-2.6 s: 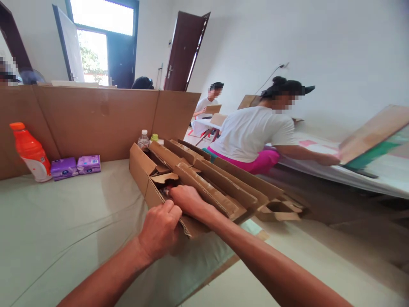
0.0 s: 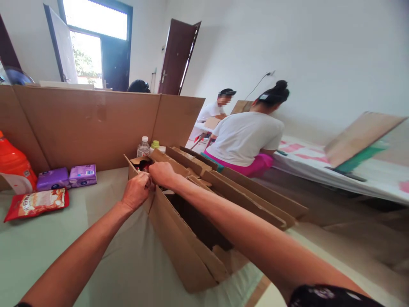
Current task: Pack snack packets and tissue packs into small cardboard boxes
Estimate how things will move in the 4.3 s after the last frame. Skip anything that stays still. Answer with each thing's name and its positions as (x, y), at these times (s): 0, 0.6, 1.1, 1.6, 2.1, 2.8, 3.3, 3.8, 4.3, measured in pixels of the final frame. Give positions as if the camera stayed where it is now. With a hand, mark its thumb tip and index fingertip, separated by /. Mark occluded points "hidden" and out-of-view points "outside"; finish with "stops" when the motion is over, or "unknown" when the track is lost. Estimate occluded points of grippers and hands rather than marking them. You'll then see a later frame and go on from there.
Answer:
small pink snack packet: (144, 165) (103, 199) (83, 194) stops
red-edged snack packet with clear window: hidden hidden hidden hidden (148, 164) (102, 192) (47, 210) stops
left hand: (155, 183)/(152, 183) (100, 201)/(105, 204) (96, 199)/(99, 201) (153, 193)/(163, 178) (155, 210)/(157, 187) (91, 239)/(89, 225) (74, 248)/(79, 238) (54, 240)/(54, 224) (84, 233)/(84, 218)
right hand: (146, 178)/(150, 173) (125, 188)/(132, 196) (154, 171)/(152, 174) (154, 180)/(157, 177) (149, 173)/(151, 172) (100, 178)/(101, 186) (70, 185)/(66, 183) (85, 306)/(91, 288) (248, 196)/(233, 194)

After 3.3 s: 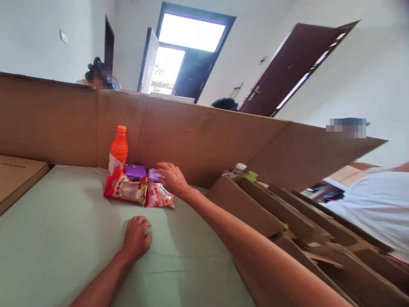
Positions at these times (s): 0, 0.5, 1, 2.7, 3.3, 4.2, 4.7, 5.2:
red-edged snack packet with clear window: hidden hidden hidden (256, 212) (148, 162) stops
large rice cracker bag: hidden hidden hidden hidden hidden hidden (326, 195) outside
left hand: (145, 234)/(150, 227) (138, 218)/(137, 205) (173, 229)/(172, 214) (184, 238)/(180, 235) (154, 229)/(159, 231) (308, 212)/(309, 205) (305, 215)/(299, 207) (252, 232)/(253, 231)
right hand: (158, 177)/(153, 173) (199, 305)/(200, 291) outside (276, 210)/(276, 222) (204, 156)/(196, 157) (324, 209)/(308, 208) (298, 195)/(302, 195) (404, 172)/(391, 176)

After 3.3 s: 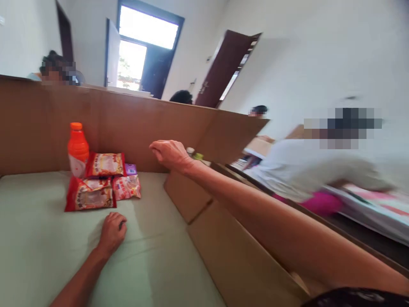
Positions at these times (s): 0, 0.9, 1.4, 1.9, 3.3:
large rice cracker bag: hidden hidden (237, 168) (267, 158) (103, 162)
left hand: (121, 224)/(126, 225) (230, 183)/(231, 177) (229, 185)/(226, 179) (194, 207)/(195, 205) unknown
right hand: (154, 149)/(149, 151) (239, 179)/(230, 180) (225, 171)/(228, 170) (266, 145)/(262, 149) (203, 175)/(193, 174)

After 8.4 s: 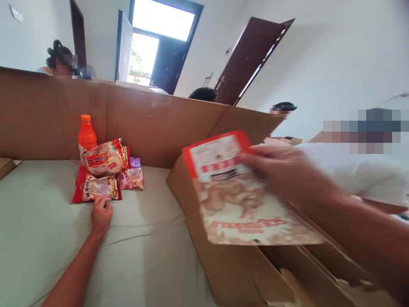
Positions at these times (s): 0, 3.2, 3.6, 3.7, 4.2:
purple tissue pack: hidden (259, 177) (217, 148) (176, 160) (86, 205)
left hand: (113, 198)/(110, 197) (104, 202)/(102, 196) (98, 196)/(96, 196) (91, 195)/(89, 194) (63, 220)/(60, 215)

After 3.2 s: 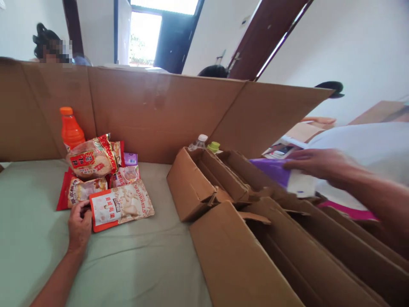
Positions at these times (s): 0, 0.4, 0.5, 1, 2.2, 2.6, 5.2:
purple tissue pack: (281, 175) (222, 143) (166, 161) (65, 215) (74, 205) stops
left hand: (89, 210)/(89, 201) (83, 202)/(83, 201) (76, 201)/(75, 199) (40, 232)/(39, 226) (72, 215)/(64, 209) (61, 221)/(56, 205) outside/(79, 290)
right hand: (275, 157)/(285, 163) (211, 129)/(212, 119) (172, 147)/(172, 136) (76, 218)/(69, 208) (111, 222)/(106, 209) (113, 230)/(106, 222) unknown

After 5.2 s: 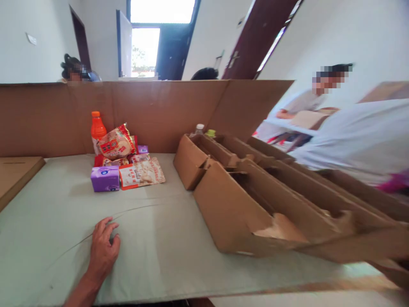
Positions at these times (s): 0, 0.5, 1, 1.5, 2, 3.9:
purple tissue pack: (105, 178) (105, 178) (105, 178) (105, 178) (105, 178) (126, 215)
small open cardboard box: (243, 209) (243, 209) (211, 214) (129, 231) (136, 245) (124, 242)
left hand: (113, 233)/(118, 226) (132, 252)/(138, 236) (110, 252)/(116, 243) (80, 280)/(78, 214) (96, 262)/(87, 206) (74, 268)/(75, 213)

